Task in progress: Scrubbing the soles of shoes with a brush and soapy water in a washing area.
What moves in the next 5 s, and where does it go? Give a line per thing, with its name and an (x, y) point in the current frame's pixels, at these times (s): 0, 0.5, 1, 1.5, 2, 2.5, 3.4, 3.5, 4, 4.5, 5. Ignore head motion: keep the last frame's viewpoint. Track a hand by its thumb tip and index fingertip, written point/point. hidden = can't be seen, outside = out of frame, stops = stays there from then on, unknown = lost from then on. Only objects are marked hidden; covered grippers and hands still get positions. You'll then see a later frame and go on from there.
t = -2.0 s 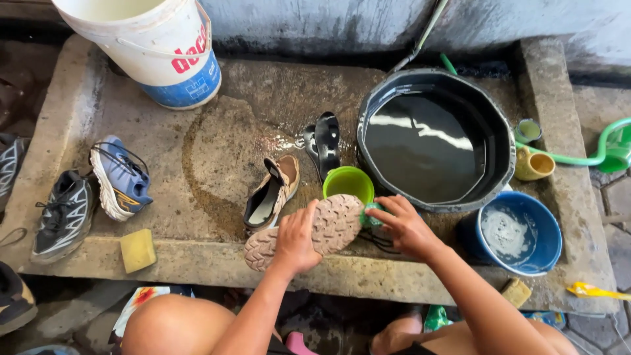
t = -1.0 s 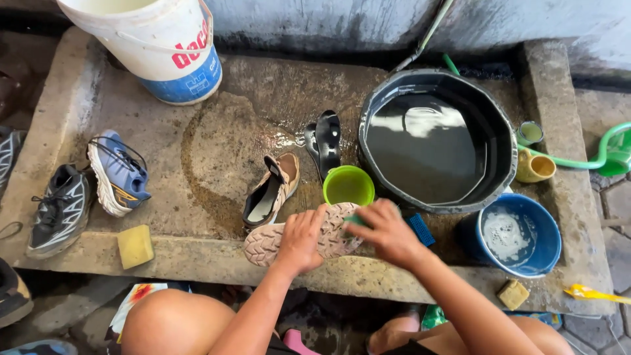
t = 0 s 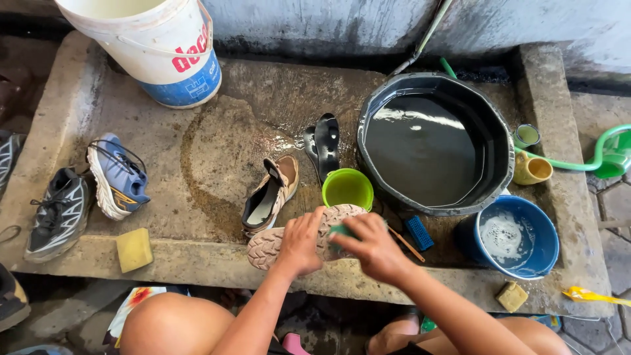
tan sneaker with brown lugged sole: (319, 231) (317, 232) (338, 230) (335, 211) (321, 234) (308, 223) (281, 241) (281, 242) (322, 226) (319, 208) (294, 211)
green scrub brush: (341, 234) (358, 222) (368, 217) (333, 235) (356, 206) (346, 194) (343, 210) (330, 220) (353, 213) (378, 196) (340, 192)
left hand: (313, 262)/(323, 210) (313, 263)/(316, 208) (351, 274)/(316, 203) (344, 262)/(318, 203) (318, 265)/(319, 204) (329, 251)/(296, 193) (318, 251)/(317, 198) (328, 253)/(318, 200) (326, 256)/(318, 196) (337, 239)/(295, 179) (310, 229)/(276, 186)
right hand: (342, 248)/(331, 237) (363, 235)/(352, 223) (373, 206)/(372, 191) (330, 253)/(321, 237) (362, 220)/(354, 203) (345, 204)/(343, 194) (349, 228)/(340, 209) (334, 235)/(320, 220) (358, 230)/(348, 213) (375, 207)/(374, 189) (340, 206)/(341, 206)

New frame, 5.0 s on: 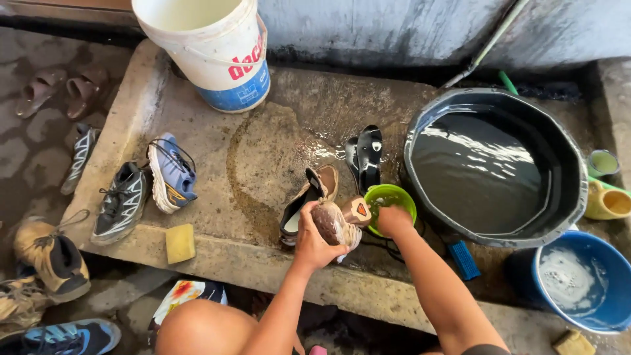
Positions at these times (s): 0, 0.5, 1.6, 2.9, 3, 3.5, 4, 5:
tan sneaker with brown lugged sole: (335, 224) (344, 205) (335, 224) (333, 212) (328, 214) (328, 205) (338, 208) (320, 224)
green scrub brush: (381, 205) (329, 208) (346, 242) (339, 191) (339, 205) (334, 195) (314, 210) (351, 239)
left hand: (350, 244)/(318, 197) (311, 201)/(319, 202) (311, 205)/(316, 201) (336, 210)/(338, 215) (332, 209)/(335, 210) (325, 208)/(329, 209) (310, 207)/(313, 205) (291, 195)/(287, 198)
right hand: (379, 220)/(380, 220) (329, 226)/(329, 206) (345, 260)/(352, 238) (333, 208)/(339, 186) (332, 224)/(338, 203) (332, 211)/(337, 189) (309, 225)/(315, 202) (352, 248)/(356, 235)

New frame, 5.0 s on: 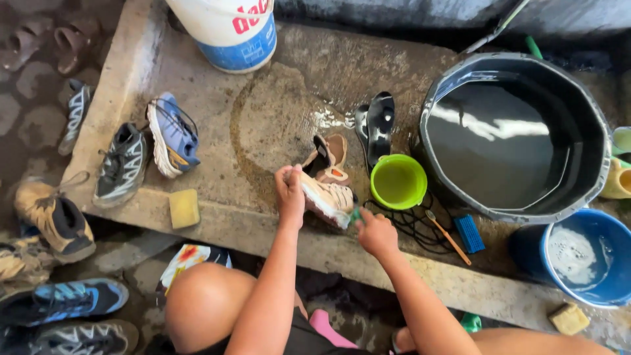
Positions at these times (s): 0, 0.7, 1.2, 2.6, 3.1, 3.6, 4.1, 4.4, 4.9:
green scrub brush: (355, 214) (342, 184) (321, 200) (322, 205) (319, 208) (317, 214) (315, 212) (359, 227) (381, 184)
left hand: (298, 166)/(293, 169) (302, 180)/(287, 174) (307, 184)/(289, 182) (303, 181)/(299, 183) (298, 179)/(294, 182) (288, 181)/(284, 186) (284, 178)/(282, 185) (288, 176)/(284, 183) (312, 178)/(322, 176)
right hand: (356, 223)/(360, 210) (346, 192)/(343, 169) (320, 216)/(321, 198) (323, 220)/(322, 201) (317, 224)/(321, 204) (316, 228)/(315, 210) (314, 225)/(313, 207) (364, 235)/(361, 222) (381, 191)/(380, 189)

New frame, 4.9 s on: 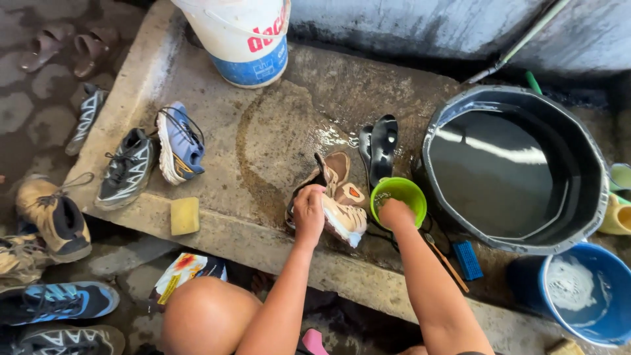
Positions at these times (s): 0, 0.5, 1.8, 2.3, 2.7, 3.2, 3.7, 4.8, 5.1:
tan sneaker with brown lugged sole: (341, 215) (331, 202) (340, 194) (335, 198) (339, 202) (359, 223) (341, 225) (345, 216) (334, 207)
green scrub brush: (383, 201) (343, 210) (354, 186) (347, 198) (345, 211) (349, 170) (346, 205) (348, 241) (343, 206)
left hand: (316, 191)/(326, 190) (313, 182)/(324, 186) (343, 190)/(351, 194) (330, 192)/(342, 198) (323, 186)/(338, 192) (338, 196)/(350, 205) (332, 193)/(346, 199) (314, 189)/(333, 197) (313, 185)/(329, 195)
right hand: (382, 208)/(381, 206) (340, 223)/(343, 207) (345, 201)/(353, 181) (338, 214)/(342, 194) (338, 229)/(339, 206) (346, 175)/(349, 160) (346, 222)/(347, 200) (345, 257)/(350, 235) (338, 222)/(345, 198)

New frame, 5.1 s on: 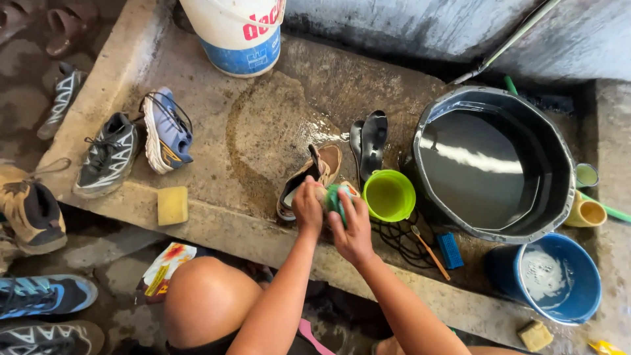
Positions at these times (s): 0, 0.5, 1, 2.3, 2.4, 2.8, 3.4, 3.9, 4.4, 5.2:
tan sneaker with brown lugged sole: (327, 200) (317, 203) (326, 204) (320, 202) (319, 203) (316, 203) (330, 207) (331, 204) (337, 206) (341, 195)
green scrub brush: (338, 198) (352, 215) (381, 199) (323, 216) (339, 223) (328, 210) (355, 221) (359, 215) (377, 195) (321, 172)
left hand: (308, 178)/(322, 188) (280, 182)/(287, 187) (304, 181)/(297, 188) (286, 178)/(287, 185) (283, 179)/(285, 186) (290, 181)/(289, 187) (301, 183)/(301, 188) (309, 182)/(305, 184) (307, 174)/(316, 181) (304, 179)/(320, 183)
right hand: (333, 214)/(341, 190) (349, 223)/(352, 208) (380, 186)/(380, 185) (319, 230)/(321, 214) (336, 236)/(338, 222) (329, 225)/(329, 210) (356, 230)/(361, 216) (356, 224)/(361, 209) (376, 205)/(376, 202) (315, 187)/(318, 171)

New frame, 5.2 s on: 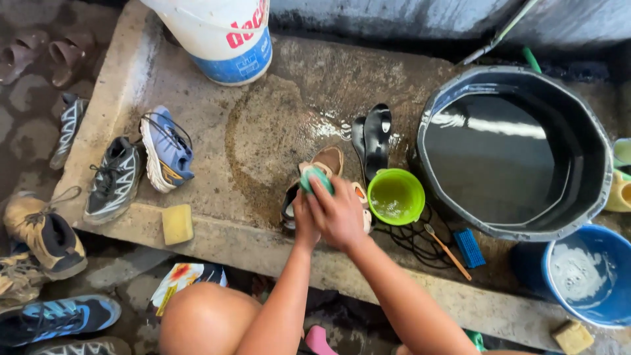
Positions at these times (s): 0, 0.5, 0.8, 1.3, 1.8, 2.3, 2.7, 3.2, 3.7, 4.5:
tan sneaker with brown lugged sole: (343, 199) (343, 210) (339, 219) (341, 215) (328, 198) (324, 201) (328, 199) (335, 201) (334, 197) (341, 209)
green scrub brush: (315, 180) (356, 233) (385, 191) (358, 180) (347, 193) (346, 184) (352, 179) (351, 202) (348, 194) (359, 204)
left hand: (302, 186)/(320, 188) (304, 179)/(323, 185) (343, 212)/(320, 195) (329, 188)/(334, 187) (324, 186)/(338, 190) (326, 187)/(338, 188) (333, 186)/(347, 189) (321, 182)/(335, 184) (320, 182)/(334, 183) (326, 181)/(342, 183)
right hand: (310, 196)/(311, 179) (352, 247)/(361, 229) (382, 198)/(390, 185) (361, 184)/(367, 160) (338, 211)/(346, 189) (337, 200)/(341, 179) (341, 193)/(349, 173) (341, 218)/(349, 197) (339, 209)/(346, 187) (360, 223)/(356, 206)

